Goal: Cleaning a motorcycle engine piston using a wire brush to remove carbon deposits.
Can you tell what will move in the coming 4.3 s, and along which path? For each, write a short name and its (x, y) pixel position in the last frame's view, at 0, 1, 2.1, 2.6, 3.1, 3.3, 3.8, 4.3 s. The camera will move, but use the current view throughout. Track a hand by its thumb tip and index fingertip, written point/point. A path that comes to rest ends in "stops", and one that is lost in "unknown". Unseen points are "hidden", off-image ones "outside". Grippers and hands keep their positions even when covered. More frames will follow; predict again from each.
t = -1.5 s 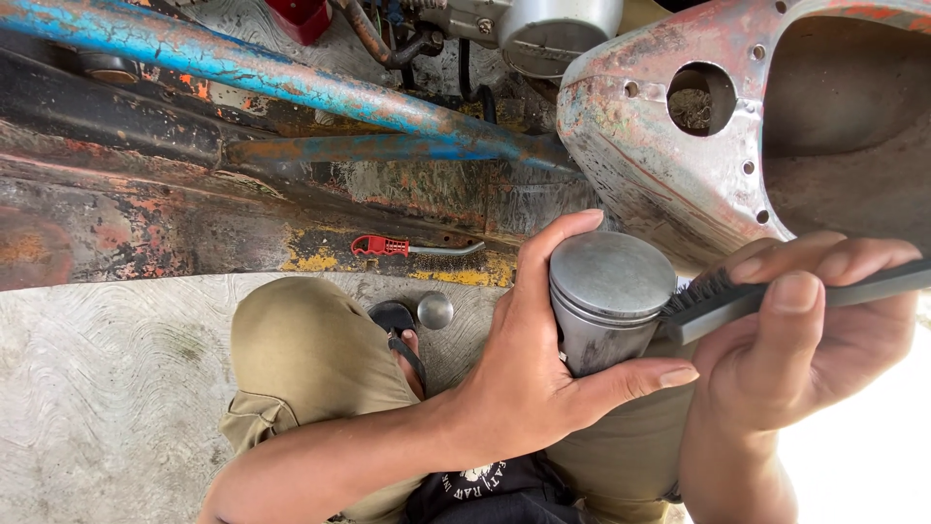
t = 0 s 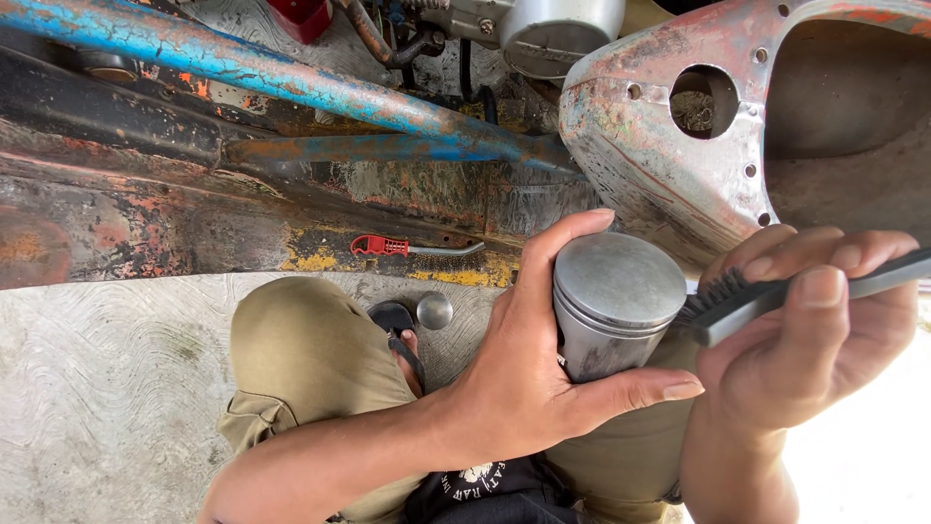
dark gray wire brush: (800, 294) (781, 320) (786, 336) (792, 326) (798, 308) (799, 303) (798, 292) (792, 314)
left hand: (675, 391)/(598, 213) (643, 359)/(598, 219) (628, 375)/(606, 232) (645, 370)/(608, 230) (654, 369)/(610, 229) (659, 373)/(611, 230) (657, 374)/(618, 232) (643, 363)/(594, 222)
right hand: (825, 275)/(836, 262) (738, 346)/(755, 316) (782, 340)/(809, 314) (804, 328)/(826, 301) (801, 302)/(821, 285) (809, 293)/(825, 278) (804, 288)/(822, 268) (789, 308)/(813, 291)

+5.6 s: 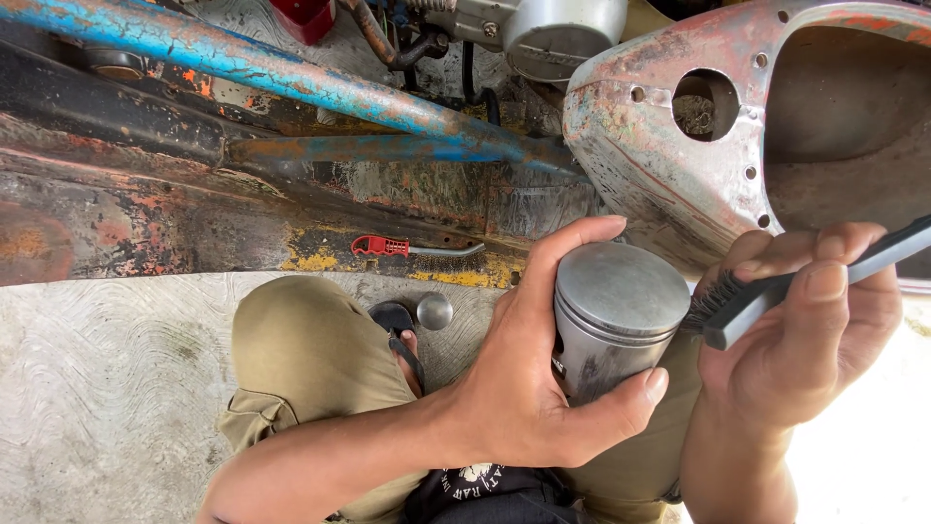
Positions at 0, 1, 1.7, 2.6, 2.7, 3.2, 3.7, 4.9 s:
silver metal engine piston: (617, 316) (621, 314) (618, 299) (615, 311) (616, 311) (607, 287) (612, 290) (621, 306)
dark gray wire brush: (815, 281) (812, 307) (797, 332) (811, 310) (805, 316) (793, 313) (825, 320) (818, 320)
left hand: (653, 372)/(615, 220) (654, 374)/(617, 223) (640, 357)/(593, 215) (648, 368)/(608, 219) (648, 368)/(608, 221) (650, 334)/(600, 210) (654, 338)/(611, 212) (661, 362)/(611, 216)
right hand: (828, 264)/(820, 254) (829, 301)/(843, 278) (796, 318)/(828, 311) (832, 300)/(847, 281) (819, 309)/(848, 284) (747, 297)/(778, 295) (739, 309)/(779, 305) (813, 309)/(832, 298)

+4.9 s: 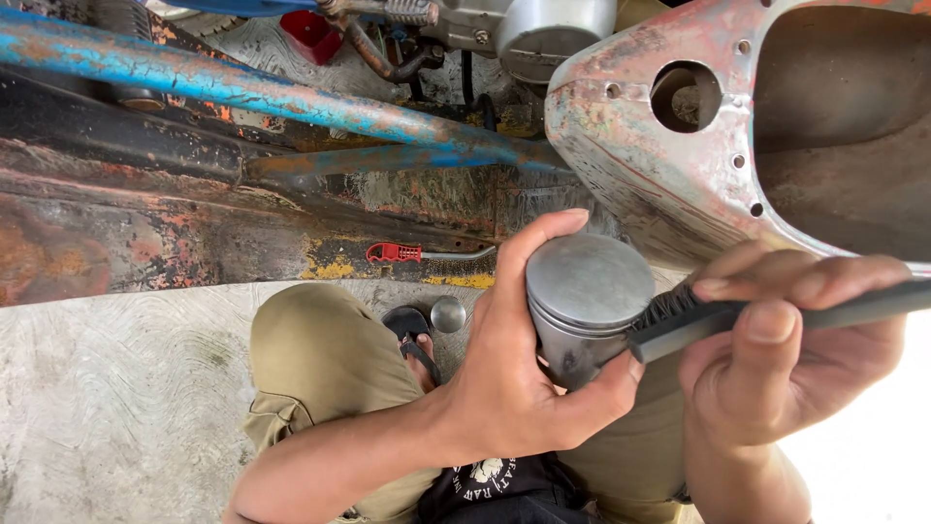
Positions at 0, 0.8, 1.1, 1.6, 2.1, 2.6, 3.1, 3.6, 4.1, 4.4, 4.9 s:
silver metal engine piston: (588, 303) (594, 297) (595, 301) (593, 297) (598, 309) (597, 309) (599, 305) (598, 304) (592, 311) (589, 324) (588, 334)
dark gray wire brush: (788, 316) (767, 340) (782, 336) (750, 363) (789, 350) (790, 341) (760, 352) (761, 348) (761, 340) (761, 334) (784, 331)
left hand: (626, 359)/(577, 214) (613, 362)/(572, 212) (624, 362)/(573, 214) (613, 366)/(566, 216) (628, 369)/(574, 221) (636, 364)/(577, 220) (627, 366)/(579, 219) (628, 365)/(584, 221) (638, 365)/(596, 227) (629, 378)/(607, 243) (638, 396)/(621, 253)
right hand: (780, 304)/(806, 293) (765, 330)/(796, 325) (802, 318)/(807, 330) (729, 351)/(774, 351) (793, 331)/(811, 328) (816, 319)/(799, 334) (763, 335)/(793, 339) (750, 329)/(785, 326) (756, 325)/(782, 317) (752, 324)/(772, 319) (757, 331)/(772, 321)

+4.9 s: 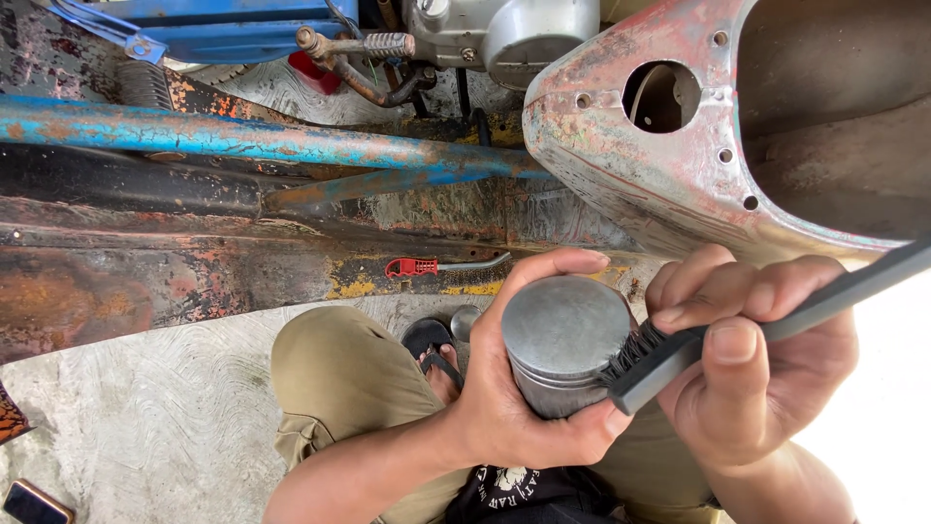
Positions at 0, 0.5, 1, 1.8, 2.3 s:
dark gray wire brush: (768, 325) (764, 315) (761, 286) (768, 273) (763, 254)
left hand: (616, 402)/(594, 260) (610, 401)/(581, 227) (602, 390)/(574, 219) (611, 405)/(589, 228) (605, 428)/(588, 234)
right hand: (735, 327)/(760, 314) (724, 321)/(747, 304) (718, 290)/(733, 274) (735, 281)/(739, 270) (724, 259)/(727, 247)

